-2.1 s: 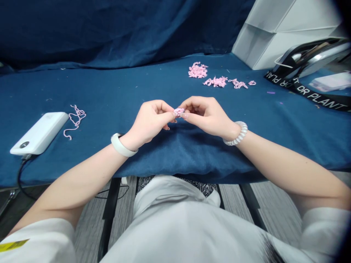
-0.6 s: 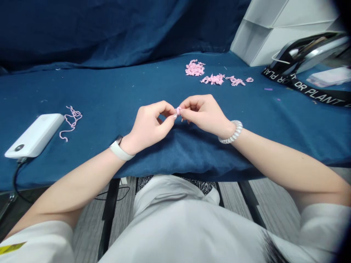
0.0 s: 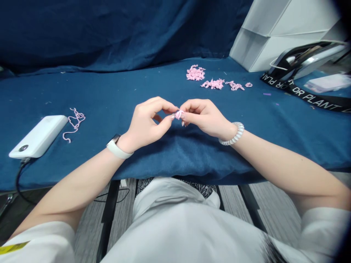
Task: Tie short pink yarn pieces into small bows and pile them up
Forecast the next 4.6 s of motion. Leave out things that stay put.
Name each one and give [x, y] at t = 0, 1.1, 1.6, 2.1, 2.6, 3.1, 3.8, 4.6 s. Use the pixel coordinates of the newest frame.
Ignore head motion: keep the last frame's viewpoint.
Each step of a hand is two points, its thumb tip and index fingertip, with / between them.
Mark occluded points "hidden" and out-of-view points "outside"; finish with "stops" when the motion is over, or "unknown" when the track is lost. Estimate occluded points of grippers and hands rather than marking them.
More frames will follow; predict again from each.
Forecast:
left hand: [171, 117]/[176, 113] [176, 119]/[176, 117] [174, 118]/[174, 117] [173, 119]/[173, 122] [174, 118]/[173, 121] [174, 119]/[175, 118] [173, 117]/[174, 119] [170, 113]/[171, 116]
right hand: [177, 119]/[178, 118] [178, 121]/[180, 119] [178, 119]/[179, 118] [178, 118]/[178, 117] [178, 119]/[178, 117] [178, 118]/[178, 117] [177, 119]/[179, 114] [183, 109]/[181, 113]

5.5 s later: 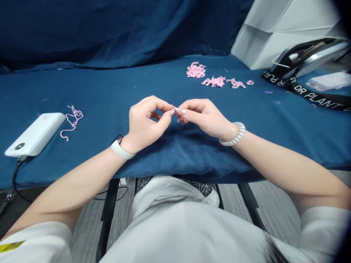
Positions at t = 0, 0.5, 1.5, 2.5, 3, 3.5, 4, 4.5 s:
short pink yarn piece: [177, 110] [179, 109] [175, 108] [177, 103] [197, 74] [197, 64] hidden hidden
left hand: [172, 111]/[171, 112] [177, 113]/[177, 107] [176, 105]/[175, 111] [174, 114]/[174, 119] [184, 137]/[184, 134] [184, 138]/[185, 135] [181, 133]/[183, 124] [110, 97]/[103, 86]
right hand: [177, 112]/[177, 118] [177, 113]/[184, 119] [179, 110]/[181, 114] [182, 104]/[183, 108] [197, 74]/[197, 79] [199, 63]/[201, 62] [190, 92]/[193, 75] [181, 101]/[181, 93]

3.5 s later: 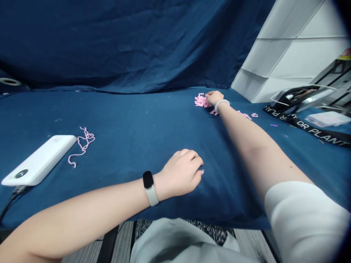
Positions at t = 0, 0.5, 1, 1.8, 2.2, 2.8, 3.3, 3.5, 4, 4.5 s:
short pink yarn piece: [87, 137] [87, 137] [87, 137] [87, 137] [87, 136] [56, 122] [132, 141] [187, 148] [195, 147] [196, 149]
left hand: [203, 172]/[201, 166] [200, 166]/[200, 155] [130, 125]/[124, 114] [88, 132]/[86, 132] [91, 136]/[85, 136] [41, 106]/[33, 99] [160, 107]/[157, 96] [203, 142]/[196, 124] [197, 149]/[188, 127] [197, 154]/[191, 132]
right hand: [206, 95]/[208, 94] [201, 120]/[204, 106] [194, 128]/[192, 120] [194, 129]/[193, 121] [194, 129]/[193, 121] [195, 129]/[193, 121] [192, 124]/[184, 120] [193, 152]/[178, 157] [195, 148]/[185, 152] [196, 150]/[193, 150]

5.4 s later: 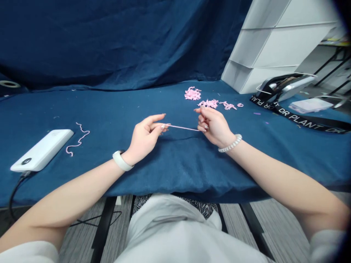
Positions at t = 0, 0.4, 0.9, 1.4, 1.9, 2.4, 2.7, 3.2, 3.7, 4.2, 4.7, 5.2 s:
short pink yarn piece: [183, 128] [174, 127] [166, 129] [172, 142] [177, 139] [172, 151] [172, 152] [172, 152] [170, 150] [168, 150] [166, 151] [171, 145]
left hand: [165, 124]/[165, 116] [152, 112]/[150, 126] [147, 110]/[152, 115] [162, 123]/[162, 114] [168, 131]/[168, 132] [168, 132]/[169, 131] [171, 132]/[171, 133] [174, 134]/[175, 134] [174, 136]/[177, 136] [176, 137]/[178, 138] [176, 137]/[175, 140] [176, 137]/[171, 140]
right hand: [200, 109]/[196, 111] [190, 118]/[187, 121] [176, 133]/[171, 133] [181, 125]/[182, 126] [194, 114]/[193, 109] [180, 129]/[177, 126] [180, 129]/[178, 131] [176, 144]/[181, 143] [175, 139]/[173, 126] [173, 144]/[174, 115] [170, 147]/[172, 116] [176, 134]/[171, 130]

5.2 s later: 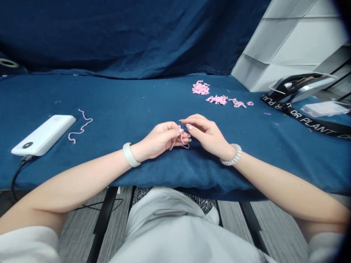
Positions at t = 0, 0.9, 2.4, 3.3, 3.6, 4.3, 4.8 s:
short pink yarn piece: [180, 139] [179, 153] [178, 154] [178, 156] [178, 157] [197, 124] [196, 130]
left hand: [186, 131]/[180, 134] [188, 135]/[182, 138] [189, 135]/[187, 139] [192, 143]/[189, 146] [192, 143]/[189, 147] [181, 130]/[182, 133] [187, 133]/[177, 143]
right hand: [186, 128]/[180, 124] [184, 130]/[184, 135] [185, 131]/[184, 131] [186, 137]/[178, 137] [184, 137]/[184, 141] [214, 100]/[217, 109] [208, 105]/[211, 114]

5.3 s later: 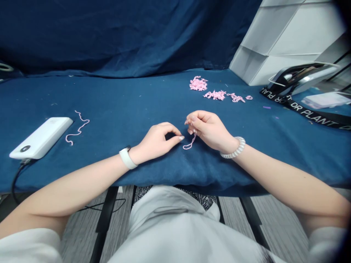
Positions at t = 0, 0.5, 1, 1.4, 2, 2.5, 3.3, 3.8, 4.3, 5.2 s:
short pink yarn piece: [192, 141] [194, 132] [195, 134] [195, 128] [195, 141] [190, 143] [184, 131] [183, 135] [183, 137] [182, 133]
left hand: [184, 138]/[181, 137] [193, 146]/[192, 139] [191, 146]/[191, 148] [185, 139]/[187, 143] [189, 156]/[189, 155] [189, 148]/[190, 154] [184, 128]/[181, 132] [186, 125]/[180, 130] [190, 131]/[179, 136] [186, 131]/[178, 135]
right hand: [188, 116]/[187, 124] [197, 111]/[197, 120] [201, 102]/[204, 111] [207, 98]/[210, 106] [197, 105]/[199, 114] [183, 122]/[185, 129] [188, 116]/[188, 125] [184, 123]/[186, 131] [184, 124]/[186, 133] [184, 127]/[186, 139]

